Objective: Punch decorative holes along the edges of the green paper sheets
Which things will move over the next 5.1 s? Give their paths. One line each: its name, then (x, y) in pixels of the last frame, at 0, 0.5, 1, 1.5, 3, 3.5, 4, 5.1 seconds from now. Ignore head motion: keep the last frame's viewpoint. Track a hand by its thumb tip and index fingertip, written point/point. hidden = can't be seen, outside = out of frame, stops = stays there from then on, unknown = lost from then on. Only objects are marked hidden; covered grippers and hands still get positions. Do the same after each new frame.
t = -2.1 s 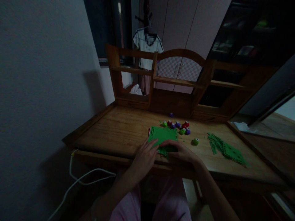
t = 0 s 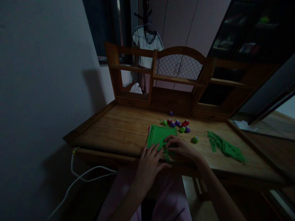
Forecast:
punched green paper strip: (166, 155) (173, 162) (174, 160) (177, 162) (197, 156) (229, 145) (232, 148) hidden
left hand: (168, 165)/(166, 150) (170, 165)/(166, 149) (174, 164)/(169, 149) (177, 168)/(170, 149) (176, 167)/(172, 150) (175, 167)/(173, 151) (176, 159)/(174, 150) (158, 148)/(155, 134)
right hand: (169, 150)/(167, 149) (175, 155)/(173, 154) (172, 151)/(170, 150) (179, 156)/(177, 155) (197, 152)/(194, 152) (237, 144)/(237, 143) (231, 151)/(236, 147) (169, 146)/(166, 145)

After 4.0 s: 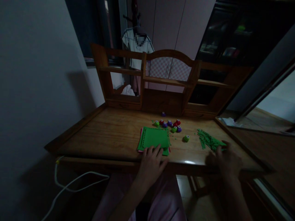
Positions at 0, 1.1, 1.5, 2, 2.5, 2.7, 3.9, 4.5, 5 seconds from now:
left hand: (167, 159)/(165, 150) (150, 149)/(147, 136) (151, 148)/(150, 148) (152, 149)/(150, 149) (152, 149)/(150, 149) (152, 149)/(150, 149) (151, 148)/(149, 148) stops
right hand: (218, 147)/(222, 142) (161, 146)/(158, 146) (161, 152)/(159, 146) (161, 147)/(161, 148) stops

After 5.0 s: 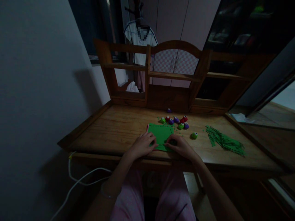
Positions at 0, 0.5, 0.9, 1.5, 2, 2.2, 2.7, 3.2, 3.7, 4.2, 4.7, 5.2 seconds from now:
left hand: (158, 145)/(155, 144) (158, 145)/(156, 144) (155, 141)/(155, 143) (158, 150)/(163, 141) (162, 158)/(164, 147) (160, 157)/(161, 148) (150, 160)/(152, 148) (150, 160)/(154, 147) (154, 161)/(158, 148) (153, 159)/(157, 146) (153, 159)/(157, 146) (157, 146)/(156, 139)

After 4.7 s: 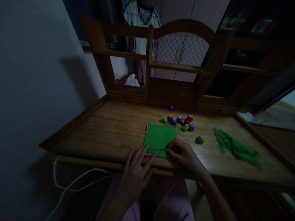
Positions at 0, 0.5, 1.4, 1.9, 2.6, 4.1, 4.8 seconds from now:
left hand: (152, 167)/(157, 153) (157, 152)/(157, 143) (159, 151)/(155, 149) (161, 152)/(156, 146) (162, 152)/(157, 146) (147, 157)/(154, 145) (165, 171)/(166, 156)

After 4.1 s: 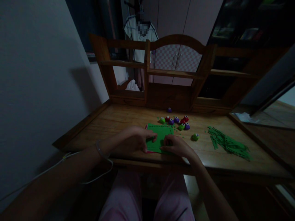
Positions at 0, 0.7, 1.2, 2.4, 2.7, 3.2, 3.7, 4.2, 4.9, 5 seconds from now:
left hand: (147, 153)/(153, 143) (163, 164)/(163, 151) (164, 161)/(164, 150) (169, 163)/(169, 150) (168, 163)/(169, 150) (164, 164)/(165, 150) (165, 150)/(163, 145) (166, 148)/(164, 147) stops
right hand: (163, 148)/(166, 145) (163, 148)/(165, 146) (168, 148)/(169, 143) (181, 148)/(174, 143) (177, 158)/(168, 149) (182, 143)/(178, 139) (174, 150)/(173, 146) (173, 150)/(173, 147) stops

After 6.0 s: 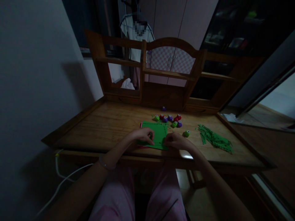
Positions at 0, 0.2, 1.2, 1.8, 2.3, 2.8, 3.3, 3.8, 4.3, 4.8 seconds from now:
left hand: (154, 146)/(152, 141) (153, 146)/(151, 141) (145, 145)/(144, 138) (145, 146)/(144, 138) (145, 144)/(143, 139) (150, 154)/(159, 144) (147, 154)/(157, 145) (130, 155)/(143, 145) stops
right hand: (165, 144)/(166, 145) (165, 144)/(166, 145) (164, 146)/(159, 139) (166, 151)/(159, 145) (170, 152)/(165, 148) (168, 155)/(163, 145) (164, 152)/(159, 146) (164, 152)/(159, 146) (153, 156)/(149, 146) (167, 156)/(161, 146)

